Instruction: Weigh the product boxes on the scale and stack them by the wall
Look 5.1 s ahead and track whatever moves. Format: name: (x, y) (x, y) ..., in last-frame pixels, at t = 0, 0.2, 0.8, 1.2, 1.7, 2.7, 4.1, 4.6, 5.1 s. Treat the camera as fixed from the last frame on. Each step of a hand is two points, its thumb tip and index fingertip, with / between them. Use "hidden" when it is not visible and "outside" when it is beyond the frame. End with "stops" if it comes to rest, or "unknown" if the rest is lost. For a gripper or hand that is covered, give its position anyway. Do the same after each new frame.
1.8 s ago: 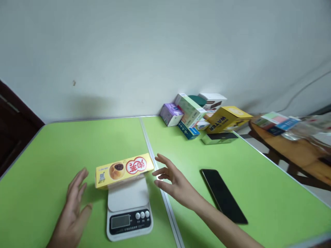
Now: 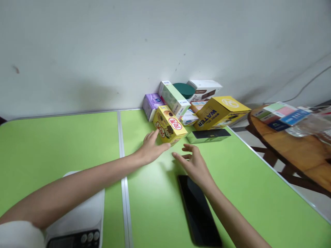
yellow cream puff snack box: (169, 125) (168, 127) (168, 127) (168, 127) (168, 127) (168, 127) (89, 188) (97, 187) (85, 176)
white digital kitchen scale: (78, 215) (78, 215) (87, 210) (97, 205) (93, 206) stops
left hand: (165, 147)/(158, 133) (127, 165)/(131, 151) (47, 222)/(65, 194) unknown
right hand: (171, 152)/(179, 146) (165, 188)/(163, 181) (100, 229)/(110, 199) (99, 226)/(118, 196) (101, 227)/(118, 197) (114, 226)/(107, 200) (104, 206)/(103, 180) (123, 203)/(122, 167) (89, 193)/(93, 167)

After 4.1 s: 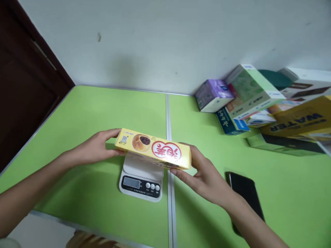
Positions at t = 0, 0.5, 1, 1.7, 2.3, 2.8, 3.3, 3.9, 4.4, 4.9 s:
yellow cream puff snack box: (154, 150) (158, 152) (152, 139) (96, 79) (93, 78) (89, 78) stops
light green toothpaste box: (252, 91) (252, 91) (252, 91) (252, 91) (252, 91) (252, 91) (252, 91) (266, 80) (210, 133) (159, 152)
left hand: (127, 151)/(131, 133) (116, 158)/(121, 133) (120, 143)/(127, 127) (99, 99)/(91, 88) (103, 95)/(94, 85) (124, 126)/(128, 124) (208, 152)/(208, 154) (254, 120)/(273, 98) (174, 121)/(183, 102) (128, 155)/(134, 138)
right hand: (174, 167)/(172, 147) (194, 171)/(193, 142) (165, 152)/(165, 133) (102, 81)/(103, 72) (96, 78)/(98, 69) (124, 125)/(124, 129) (218, 160)/(210, 154) (279, 94)/(284, 91) (260, 146)/(256, 136) (183, 163)/(182, 146)

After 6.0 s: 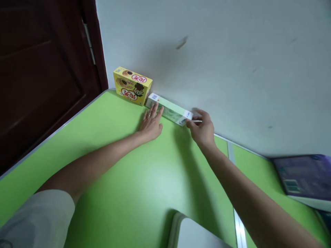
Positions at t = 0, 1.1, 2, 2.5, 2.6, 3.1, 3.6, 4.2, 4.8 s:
pink toothpaste box: outside outside outside outside outside outside (195, 115) (173, 97) (174, 96)
left hand: (160, 125)/(163, 108) outside outside outside outside/(184, 244) outside (158, 142)/(163, 116) (166, 121)/(169, 101) outside
right hand: (185, 120)/(192, 112) outside unknown

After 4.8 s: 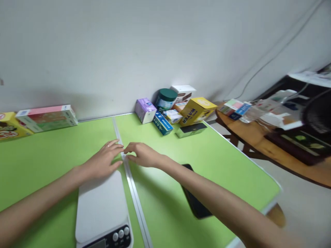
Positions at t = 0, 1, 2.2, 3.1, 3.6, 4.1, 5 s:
blue toothpaste box: (162, 123) (196, 155) (112, 189) (36, 139) (27, 139) stops
left hand: (123, 160)/(127, 151) (160, 166)/(164, 145) (57, 229)/(65, 197) (1, 147)/outside (7, 153)/outside (120, 183)/(123, 183) (183, 138)/(179, 132)
right hand: (128, 157)/(124, 155) (221, 177)/(222, 170) (137, 190)/(135, 174) (49, 136)/(53, 133) (50, 137)/(53, 134) (127, 185)/(117, 188) (204, 134)/(204, 129)

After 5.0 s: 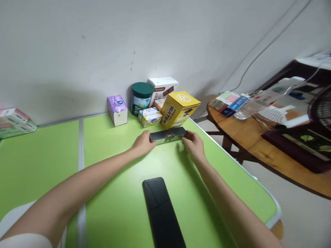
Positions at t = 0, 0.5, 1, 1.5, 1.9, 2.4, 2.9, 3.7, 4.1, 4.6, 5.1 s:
black and green toothpaste box: (168, 136) (60, 211) (26, 239) (8, 219) outside outside outside stops
yellow WATER carton: (179, 110) (179, 110) (179, 110) (179, 110) (179, 110) (179, 110) (179, 110) (179, 110) (177, 107) (178, 132) (68, 182)
left hand: (156, 143)/(153, 135) (8, 245)/(27, 212) outside outside outside outside outside (140, 165)/(143, 140) (175, 128)/(176, 109) (177, 176)/(151, 123) outside
right hand: (181, 137)/(183, 129) (89, 215)/(89, 195) (68, 235)/(80, 194) (27, 221)/(47, 194) outside outside outside (158, 140)/(164, 127) (172, 111)/(194, 96) (167, 144)/(190, 117) outside

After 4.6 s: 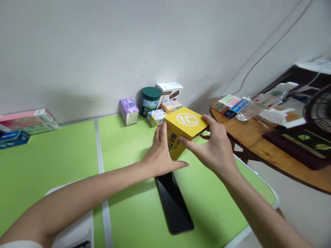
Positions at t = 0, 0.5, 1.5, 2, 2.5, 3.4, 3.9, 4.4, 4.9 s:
yellow WATER carton: (185, 132) (74, 184) outside outside outside hidden hidden hidden outside
small white and yellow soap box: (157, 118) (157, 118) (157, 118) (157, 118) (157, 118) (157, 118) (161, 121) (129, 155) (71, 207)
left hand: (187, 165)/(164, 121) (34, 245)/outside outside outside outside (132, 190)/(136, 182) (157, 131)/(152, 117) (113, 163)/(118, 155) (34, 240)/(44, 193)
right hand: (179, 138)/(198, 116) (45, 236)/(38, 203) outside outside outside (142, 177)/(134, 183) (165, 124)/(167, 114) (134, 163)/(135, 153) (72, 226)/(72, 196)

